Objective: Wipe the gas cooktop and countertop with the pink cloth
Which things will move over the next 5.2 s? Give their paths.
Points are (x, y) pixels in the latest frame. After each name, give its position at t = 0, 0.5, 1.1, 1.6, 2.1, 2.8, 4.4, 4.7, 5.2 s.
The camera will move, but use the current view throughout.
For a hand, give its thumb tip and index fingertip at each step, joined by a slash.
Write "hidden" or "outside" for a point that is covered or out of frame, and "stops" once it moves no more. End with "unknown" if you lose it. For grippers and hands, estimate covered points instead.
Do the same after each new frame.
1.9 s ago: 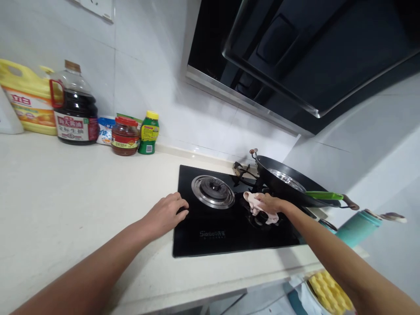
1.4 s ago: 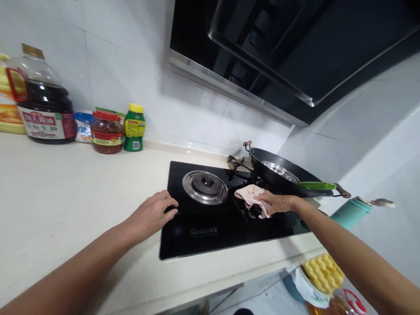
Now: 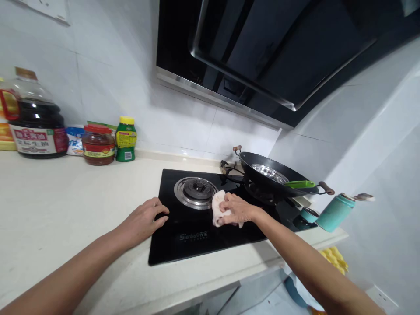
pink cloth: (223, 209) (220, 223) (211, 229) (205, 212) (221, 195) (216, 185) (163, 185) (167, 194) (213, 205)
left hand: (167, 216)/(169, 215) (166, 217)/(168, 215) (164, 217)/(167, 216) (163, 219)/(167, 216) (162, 219)/(168, 217) (164, 220)/(171, 217) (160, 208)/(166, 209) (161, 209)/(164, 214) (164, 213)/(167, 218)
right hand: (219, 225)/(223, 216) (219, 242)/(225, 236) (220, 215)/(216, 196) (201, 227)/(196, 216) (217, 193)/(214, 194) (204, 178)/(205, 181) (153, 190)/(164, 183) (164, 201)/(170, 191) (221, 206)/(215, 205)

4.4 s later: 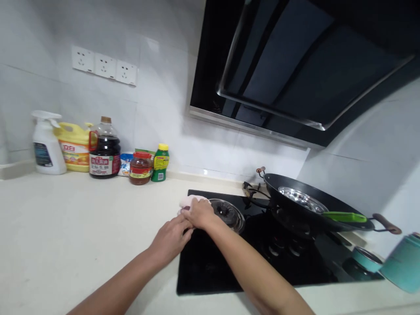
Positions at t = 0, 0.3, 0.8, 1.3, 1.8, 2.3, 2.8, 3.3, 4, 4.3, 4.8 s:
pink cloth: (192, 205) (195, 215) (239, 231) (243, 227) (246, 218) (225, 198) (221, 196) (204, 197) (200, 225) (220, 234) (252, 211)
left hand: (190, 229)/(194, 231) (190, 230)/(192, 236) (193, 235)/(195, 240) (192, 235)/(194, 240) (195, 237)/(197, 242) (198, 242)/(202, 243) (195, 241)/(199, 242) (195, 234)/(197, 237) (192, 231)/(195, 236) (192, 231)/(194, 236) (195, 234)/(197, 238)
right hand: (183, 210)/(192, 203) (192, 221)/(198, 212) (249, 233)/(241, 231) (238, 226)/(244, 220) (243, 222)/(243, 213) (228, 204)/(225, 198) (223, 199)/(224, 193) (204, 200)/(207, 195) (200, 236)/(199, 223) (228, 253)/(218, 227) (252, 216)/(249, 203)

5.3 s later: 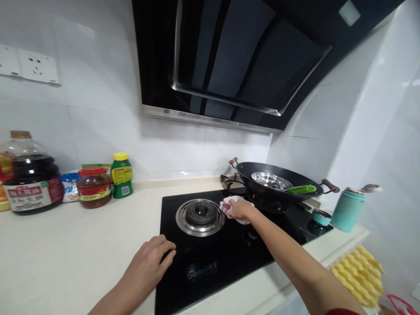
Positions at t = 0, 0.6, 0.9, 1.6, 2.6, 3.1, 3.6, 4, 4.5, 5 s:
pink cloth: (233, 209) (203, 248) (190, 258) (199, 258) (232, 210) (252, 217) (252, 218) (247, 209) (253, 211) (242, 216)
left hand: (173, 250)/(177, 251) (174, 252)/(176, 252) (168, 243)/(173, 240) (170, 245)/(174, 246) (170, 249)/(172, 250) (171, 249)/(173, 250) (171, 251)/(172, 251) (171, 251)/(172, 251) (170, 251)/(171, 250) (174, 251)/(175, 250)
right hand: (224, 216)/(228, 207) (202, 270)/(198, 246) (186, 254)/(185, 240) (188, 270)/(191, 242) (229, 210)/(230, 204) (260, 224)/(251, 209) (265, 237)/(251, 215) (245, 216)/(246, 209) (251, 212)/(253, 207) unknown

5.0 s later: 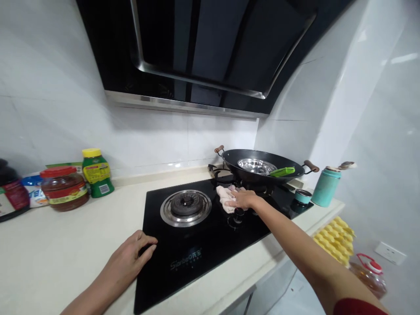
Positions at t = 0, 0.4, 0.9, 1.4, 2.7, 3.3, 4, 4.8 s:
pink cloth: (227, 204) (215, 210) (223, 238) (266, 222) (264, 204) (251, 239) (238, 210) (226, 252)

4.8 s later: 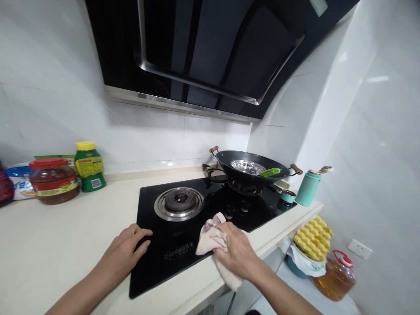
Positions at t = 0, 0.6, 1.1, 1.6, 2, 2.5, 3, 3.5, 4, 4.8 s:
pink cloth: (217, 244) (207, 196) (214, 203) (190, 231) (148, 276) (196, 239) (207, 241) (168, 250) outside (205, 225)
left hand: (148, 241)/(152, 236) (147, 242)/(152, 238) (147, 242)/(152, 238) (149, 240)/(153, 236) (143, 241)/(146, 232) outside/(49, 309) outside/(52, 314) outside/(53, 312) outside/(46, 313) outside/(45, 311)
right hand: (219, 246)/(215, 230) (207, 195)/(204, 184) (204, 201)/(210, 192) (184, 240)/(185, 221) (145, 295)/(141, 271) (195, 229)/(190, 226) (208, 220)/(207, 203) (149, 271)/(157, 240) outside (197, 230)/(196, 219)

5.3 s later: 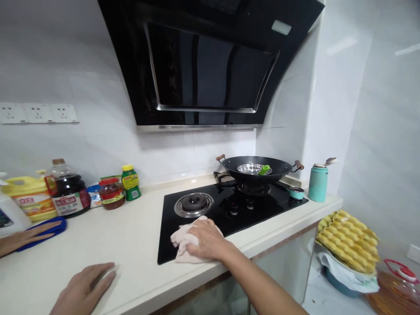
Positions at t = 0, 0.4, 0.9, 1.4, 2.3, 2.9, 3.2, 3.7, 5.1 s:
pink cloth: (192, 241) (234, 230) (278, 211) (257, 224) (125, 300) (202, 247) (206, 249) (229, 243) (116, 312)
left hand: (113, 271)/(115, 268) (114, 271)/(115, 268) (112, 270)/(115, 267) (115, 270)/(116, 266) (112, 276)/(116, 268) (113, 275)/(116, 269) (175, 251)/(178, 240) (248, 243)/(243, 229) (133, 295)/(140, 280)
right hand: (188, 249)/(184, 236) (235, 230)/(230, 223) (273, 208)/(278, 204) (257, 224)/(259, 215) (123, 308)/(134, 284) (214, 230)/(211, 225) (247, 223)/(243, 221) (248, 224)/(246, 224) (250, 228)/(248, 225)

